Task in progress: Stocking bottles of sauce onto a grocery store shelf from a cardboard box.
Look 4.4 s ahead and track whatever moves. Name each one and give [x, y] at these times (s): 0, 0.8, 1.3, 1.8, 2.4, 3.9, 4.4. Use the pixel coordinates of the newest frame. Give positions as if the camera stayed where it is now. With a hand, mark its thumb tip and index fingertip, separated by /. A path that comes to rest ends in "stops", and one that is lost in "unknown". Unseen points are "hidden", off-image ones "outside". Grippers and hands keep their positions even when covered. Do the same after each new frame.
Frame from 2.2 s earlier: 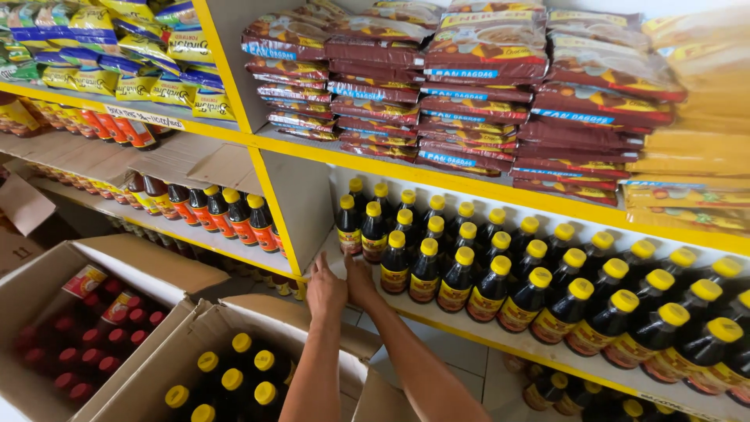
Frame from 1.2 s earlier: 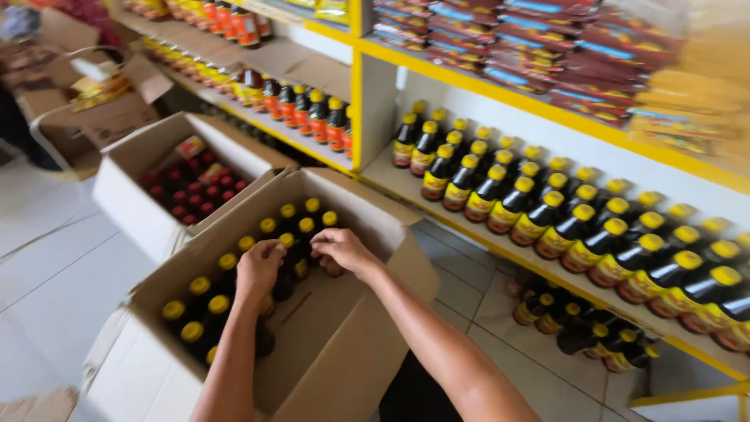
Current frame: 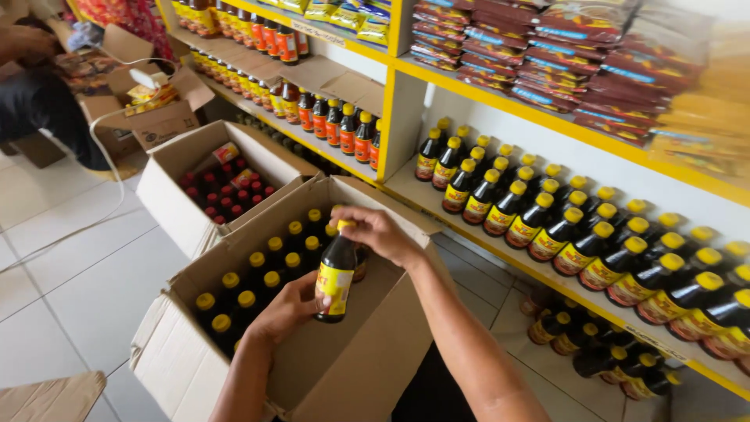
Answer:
dark sauce bottle with yellow cap: [336, 273] [416, 208] [439, 115] [427, 119] [423, 134] [422, 144] [422, 144]
left hand: [328, 298]/[339, 276] [419, 246]/[398, 222] [428, 273]/[427, 253] [418, 277]/[424, 258] [419, 275]/[423, 257] [357, 266]/[353, 267] [361, 277]/[331, 262]
right hand: [346, 228]/[334, 212] [419, 189]/[420, 175] [454, 108]/[470, 98] [433, 99]/[437, 89] [427, 122]/[432, 109] [359, 261]/[354, 242] [341, 235]/[347, 217]

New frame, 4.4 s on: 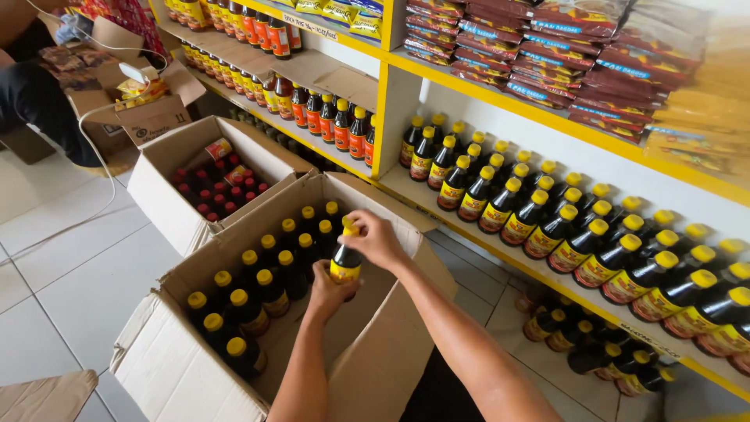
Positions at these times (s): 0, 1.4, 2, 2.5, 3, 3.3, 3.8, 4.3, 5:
dark sauce bottle with yellow cap: [347, 256] [363, 234] [403, 183] [441, 188] [440, 186] stops
dark sauce bottle with yellow cap: [362, 241] [362, 241] [362, 241] [362, 241] [362, 241] [362, 241] [362, 241] [354, 247] [364, 223]
left hand: [362, 281]/[333, 265] [380, 264]/[363, 247] [423, 202]/[398, 183] [440, 212]/[429, 181] [437, 208]/[426, 187] [437, 207]/[427, 185] [383, 201]/[385, 195] [357, 262]/[346, 245] [372, 243]/[355, 239]
right hand: [343, 239]/[349, 221] [372, 251]/[377, 231] [427, 198]/[423, 182] [444, 232]/[437, 215] [440, 230]/[438, 208] [438, 228]/[436, 208] [386, 223]/[382, 219] [356, 253]/[353, 242] [376, 242]/[372, 238]

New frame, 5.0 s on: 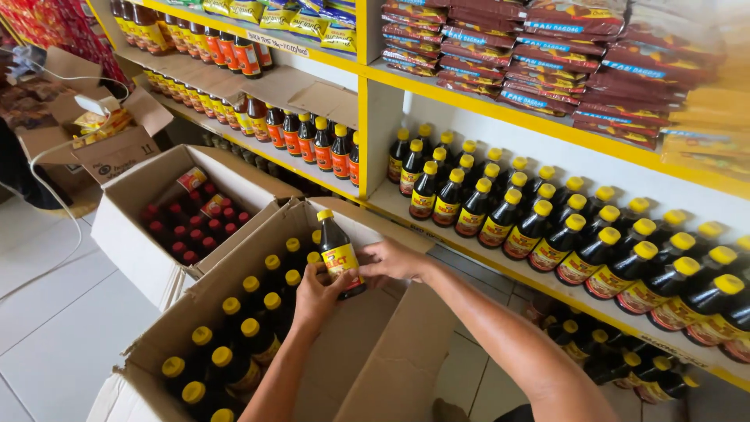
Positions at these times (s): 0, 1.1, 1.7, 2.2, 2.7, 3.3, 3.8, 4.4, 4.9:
dark sauce bottle with yellow cap: [339, 254] [383, 186] [394, 186] [401, 185] stops
dark sauce bottle with yellow cap: [311, 283] [311, 283] [311, 283] [311, 283] [305, 284] [352, 241] [362, 234] [398, 143] [383, 171]
left hand: [352, 273]/[332, 269] [384, 202]/[372, 189] [393, 205]/[379, 183] [342, 192]/[336, 190] [303, 271]/[302, 260] [358, 285]/[353, 259] [365, 269]/[345, 240] [411, 213]/[381, 192] [405, 210]/[385, 199]
right hand: [356, 273]/[351, 266] [385, 215]/[394, 191] [390, 215]/[397, 196] [345, 222]/[342, 220] [325, 289]/[312, 283] [363, 215]/[353, 199] [378, 204]/[376, 192] [409, 133]/[413, 111] [386, 160]/[383, 142]

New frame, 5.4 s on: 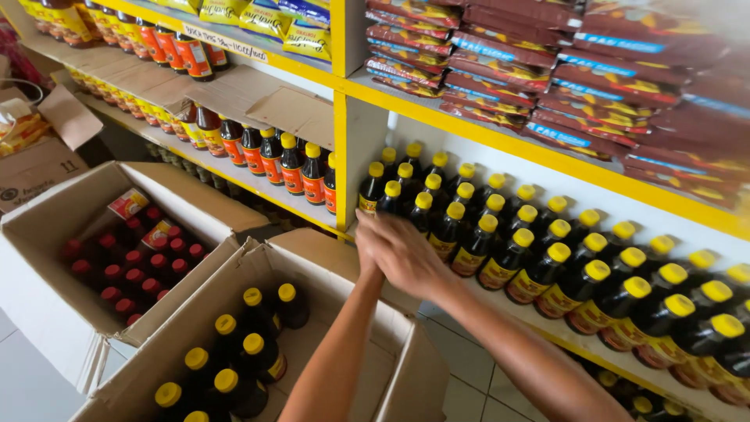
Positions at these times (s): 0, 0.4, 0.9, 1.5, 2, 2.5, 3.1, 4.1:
cardboard box of yellow-capped bottles: [264, 346] [264, 346] [263, 403] [253, 412] [262, 398] outside outside outside
left hand: [380, 222]/[382, 216] outside/[370, 381] outside/[389, 399] outside/[365, 407] outside outside outside outside
right hand: [374, 251]/[367, 229] [491, 396]/[478, 414] outside [400, 328]/[416, 288] [378, 302]/[392, 292] [423, 372]/[438, 362] [459, 403]/[475, 397] [451, 375]/[475, 367]

